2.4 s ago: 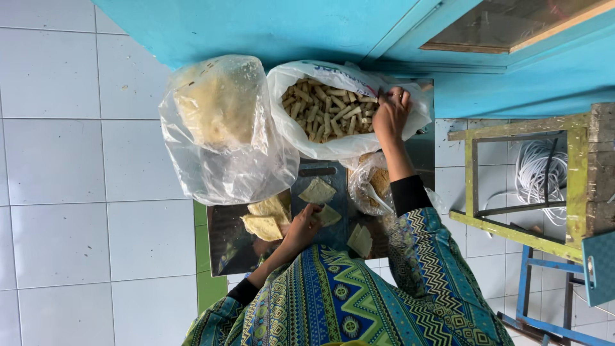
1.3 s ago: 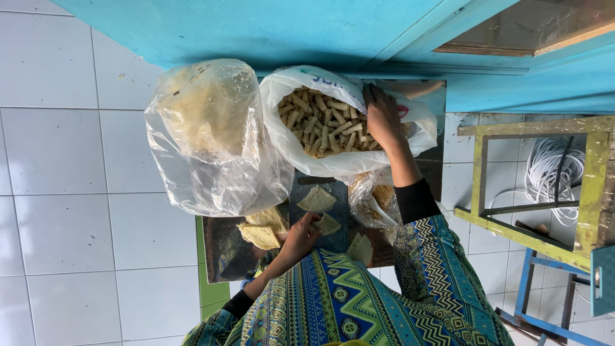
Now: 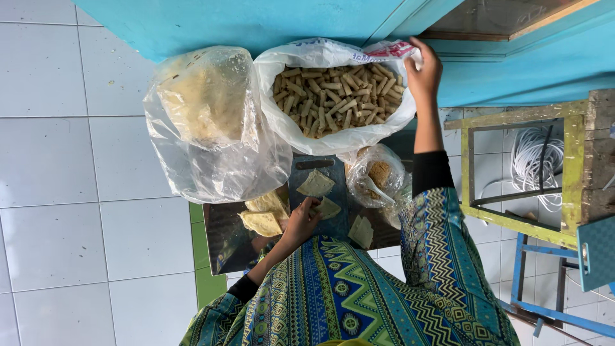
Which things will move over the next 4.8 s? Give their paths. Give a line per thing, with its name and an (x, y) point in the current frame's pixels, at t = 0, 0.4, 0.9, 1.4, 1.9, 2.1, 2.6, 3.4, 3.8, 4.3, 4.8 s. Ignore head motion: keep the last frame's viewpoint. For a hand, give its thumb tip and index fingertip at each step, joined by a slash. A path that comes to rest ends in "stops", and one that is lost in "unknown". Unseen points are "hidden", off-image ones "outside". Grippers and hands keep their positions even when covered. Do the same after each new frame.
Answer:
white plastic spoon: (378, 190) (378, 190) (371, 177) (375, 178) (366, 183) (335, 193) (325, 205) (379, 176) stops
thin pastry wrapper: (327, 208) (325, 205) (321, 196) stops
left hand: (322, 214)/(317, 203) (319, 209)/(315, 198) (313, 200)/(309, 188) (305, 193)/(305, 182) (303, 195)/(301, 176) (307, 198)/(302, 176) (310, 199)/(305, 179) (310, 203)/(310, 187) (307, 200)/(312, 194) stops
right hand: (409, 53)/(416, 29) (420, 141)/(422, 134) (376, 182)/(389, 162) (383, 178)/(382, 172) (379, 189)/(378, 181) (349, 196)/(346, 187) (340, 209)/(338, 201) (351, 190)/(355, 189) (326, 201)/(330, 197) (318, 205)/(319, 198) (320, 197)/(320, 194)

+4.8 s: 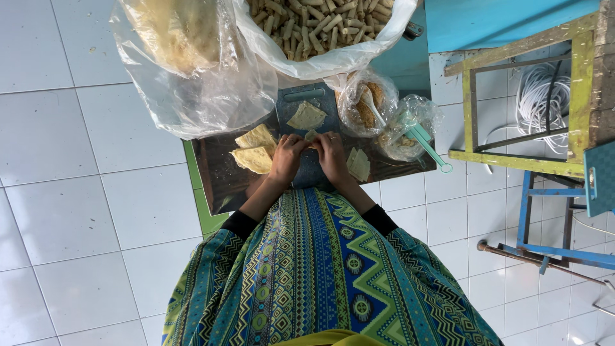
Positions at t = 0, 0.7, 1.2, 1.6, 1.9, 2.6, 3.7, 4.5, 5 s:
white plastic spoon: (373, 106) (373, 106) (373, 106) (373, 106) (373, 106) hidden (369, 115) (376, 111) (346, 125)
thin pastry wrapper: (311, 139) (311, 139) (311, 136) (311, 137) (313, 134) (346, 35) hidden hidden hidden
thin pastry wrapper: (307, 116) (307, 116) (307, 116) (307, 116) (307, 116) (313, 116) (319, 129) stops
left hand: (305, 148)/(310, 142) (306, 142)/(305, 139) (304, 141)/(305, 138) (306, 139)/(305, 137) (306, 132)/(304, 128) (305, 120)/(299, 114) (308, 135)/(303, 117) (306, 135)/(302, 119) (307, 140)/(302, 123)
right hand: (315, 143)/(315, 140) (314, 144)/(321, 140) (315, 140)/(317, 138) (316, 142)/(317, 138) (318, 132)/(320, 129) (367, 56)/(370, 43) (376, 121)/(378, 116) (386, 119)/(388, 116) (357, 133)/(356, 129)

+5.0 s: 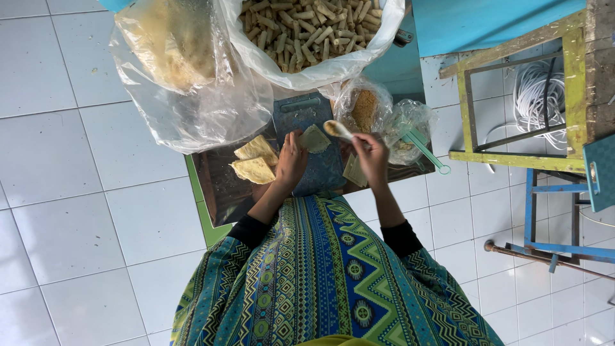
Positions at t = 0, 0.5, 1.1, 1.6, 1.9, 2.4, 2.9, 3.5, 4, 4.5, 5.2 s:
white plastic spoon: (343, 132) (320, 143) (366, 119) stops
left hand: (305, 148)/(300, 132) (301, 140)/(296, 127) (299, 147)/(298, 134) (305, 156)/(302, 137) (303, 155)/(301, 138) (304, 152)/(308, 136) (302, 150)/(305, 132) (306, 143)/(301, 133) (306, 152)/(304, 144) (305, 139)/(300, 137) (304, 131)/(303, 131)
right hand: (355, 139)/(354, 135) (332, 149)/(333, 144) (376, 131)/(377, 128) (323, 147)/(332, 144) (321, 151)/(325, 147) (320, 153)/(322, 140) (317, 153)/(315, 144) (313, 143)/(320, 141) (316, 148)/(319, 143) (316, 142)/(320, 138) (318, 133)/(319, 128)

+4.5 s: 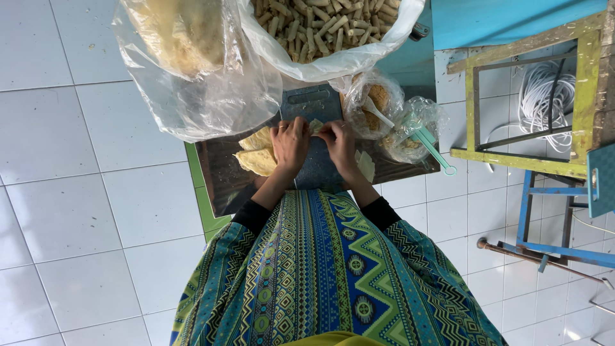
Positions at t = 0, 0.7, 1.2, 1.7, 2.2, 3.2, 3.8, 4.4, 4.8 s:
left hand: (309, 130)/(304, 128) (308, 121)/(306, 121) (311, 120)/(305, 121) (303, 120)/(296, 110) (255, 149)/(244, 143) (244, 142)/(238, 138) (242, 144)/(238, 139) (238, 150)/(235, 146) (244, 151)/(236, 147)
right hand: (319, 133)/(323, 129) (322, 124)/(324, 119) (322, 120)/(326, 117) (318, 127)/(318, 120) (325, 126)/(323, 119) (298, 132)/(299, 120) (295, 133)/(300, 125) (289, 139)/(294, 130) (293, 134)/(296, 127)

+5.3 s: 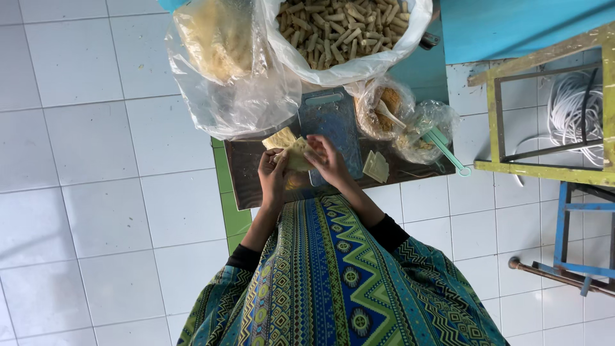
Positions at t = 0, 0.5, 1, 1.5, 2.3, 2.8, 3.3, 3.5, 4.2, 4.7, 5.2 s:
stack of yellow pastry wrappers: (298, 157) (311, 144) (310, 142) (319, 150) (306, 156) (302, 150) (306, 144) (306, 144) (306, 138) (309, 142) (309, 146)
thin pastry wrapper: hidden hidden hidden (323, 138) (329, 109) (327, 116) stops
left hand: (283, 153)/(282, 151) (294, 139)/(314, 131) (323, 155)/(305, 125) (306, 150)/(300, 126) (294, 152)/(301, 149) (288, 150)/(293, 135) (277, 141)/(301, 125) (295, 144)/(306, 127) (295, 140)/(298, 125) (293, 140)/(301, 134) (286, 138)/(294, 136)
right hand: (307, 154)/(309, 140) (315, 155)/(318, 143) (323, 148)/(319, 144) (340, 129)/(338, 130) (332, 115)/(323, 106) (326, 126)/(321, 118) (305, 145)/(309, 137) (311, 143)/(312, 139) (341, 124)/(329, 129) (326, 128)/(326, 126) (337, 123)/(336, 120)

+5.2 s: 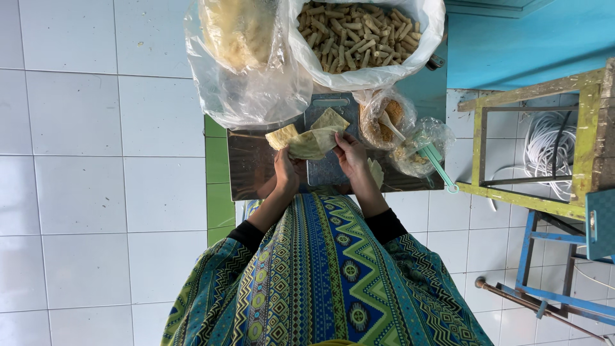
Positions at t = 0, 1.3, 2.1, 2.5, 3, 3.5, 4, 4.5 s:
thin pastry wrapper: (323, 138) (330, 125) (329, 124) (329, 124) (329, 124) hidden hidden hidden
thin pastry wrapper: hidden hidden (312, 139) (323, 138) (331, 136) (329, 127) stops
left hand: (284, 137)/(292, 135) (281, 142)/(290, 137) (296, 141)/(305, 137) (292, 141)/(301, 140) (290, 140)/(298, 143) (285, 141)/(293, 141) stops
right hand: (336, 128)/(335, 126) (329, 136)/(324, 118) (318, 136)/(315, 135) (339, 128)/(332, 129) (350, 125)/(343, 125) (331, 123)/(331, 122) (324, 140)/(320, 133) (332, 134)/(329, 125)

